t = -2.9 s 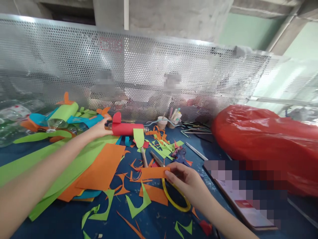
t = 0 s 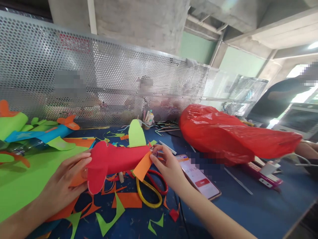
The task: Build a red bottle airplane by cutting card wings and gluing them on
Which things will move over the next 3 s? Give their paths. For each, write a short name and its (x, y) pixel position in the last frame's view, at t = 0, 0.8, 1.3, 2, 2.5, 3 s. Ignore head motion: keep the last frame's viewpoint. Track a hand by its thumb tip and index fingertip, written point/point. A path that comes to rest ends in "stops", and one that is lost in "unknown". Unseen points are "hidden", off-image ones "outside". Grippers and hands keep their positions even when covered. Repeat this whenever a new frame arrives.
red bottle airplane: (118, 160) (116, 162) (109, 153) (109, 150) (112, 152) (113, 153)
orange card strip: (143, 166) (138, 176) stops
left hand: (85, 174)/(89, 158) (95, 172)/(95, 148) (89, 165)/(87, 143) (87, 166)/(84, 147) (86, 169)/(88, 153) (85, 171)/(89, 154)
right hand: (151, 155)/(153, 154) (149, 155)/(149, 159) (157, 167)/(160, 161) (148, 159)/(149, 168) (145, 162)/(142, 159) (148, 157)/(146, 159)

